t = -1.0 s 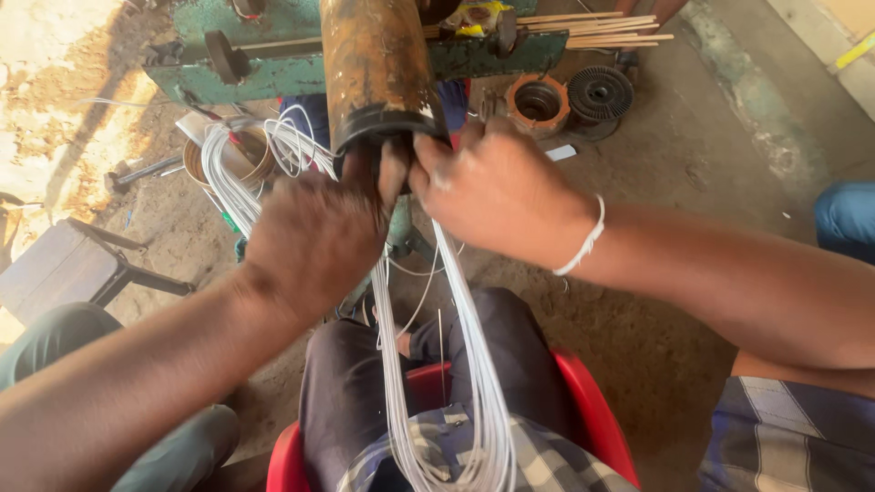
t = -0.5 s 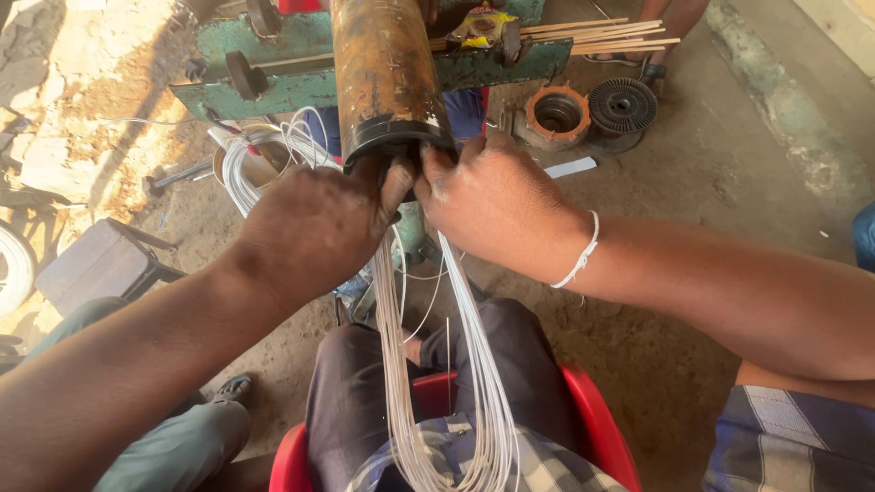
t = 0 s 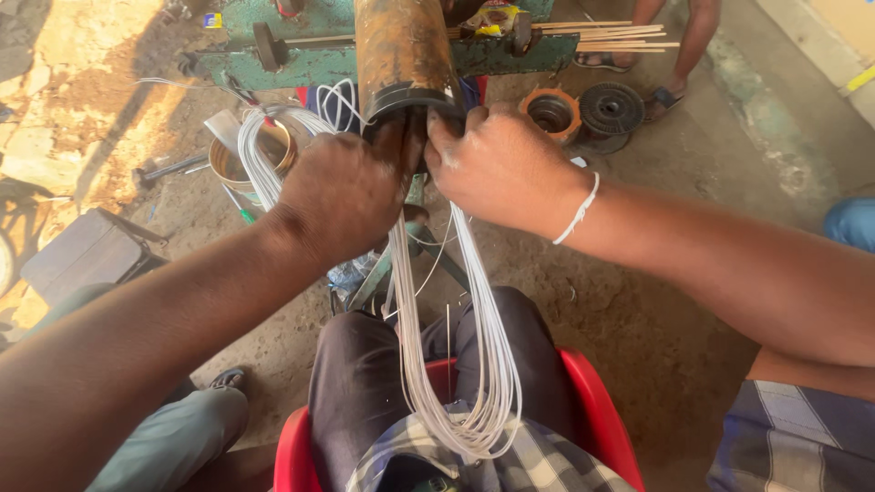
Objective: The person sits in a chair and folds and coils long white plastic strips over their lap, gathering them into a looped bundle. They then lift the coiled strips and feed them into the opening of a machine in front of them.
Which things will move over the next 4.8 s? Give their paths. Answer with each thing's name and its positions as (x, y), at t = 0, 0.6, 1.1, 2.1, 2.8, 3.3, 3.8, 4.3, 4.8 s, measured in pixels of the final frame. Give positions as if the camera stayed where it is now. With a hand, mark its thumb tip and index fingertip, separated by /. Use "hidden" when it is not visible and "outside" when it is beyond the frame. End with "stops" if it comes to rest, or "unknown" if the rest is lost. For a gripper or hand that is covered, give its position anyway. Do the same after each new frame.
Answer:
looped bundle of white plastic strips: (458, 358) (506, 328) (532, 328) (432, 306) (450, 289) (463, 281) (439, 272) (456, 275) (479, 263)
left hand: (419, 215)/(395, 128) (433, 153)/(434, 110) (455, 181)/(444, 168) (374, 151)/(370, 132) (387, 144)/(376, 132) (398, 157)/(395, 134) (380, 146)/(382, 117) (386, 148)/(383, 121) (408, 142)/(412, 120)
right hand: (459, 164)/(451, 136) (487, 140)/(473, 106) (518, 141)/(523, 126) (447, 147)/(443, 120) (450, 146)/(452, 122) (457, 143)/(458, 108) (447, 146)/(444, 108) (453, 147)/(447, 104) (476, 134)/(469, 102)

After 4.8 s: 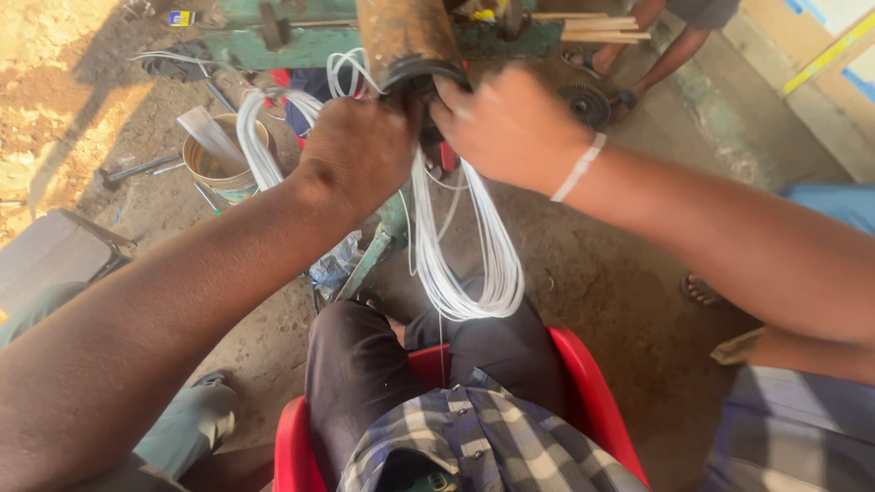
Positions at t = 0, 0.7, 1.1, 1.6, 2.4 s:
looped bundle of white plastic strips: (466, 253) (490, 257) (415, 271) (396, 275) (440, 265)
left hand: (395, 138)/(399, 116) (420, 140)/(415, 112) (379, 130)/(378, 97) (355, 134)/(344, 129) (380, 146)/(377, 129)
right hand: (462, 128)/(455, 98) (484, 130)/(482, 107) (431, 141)/(429, 120) (422, 152)/(423, 133) (452, 144)/(447, 115)

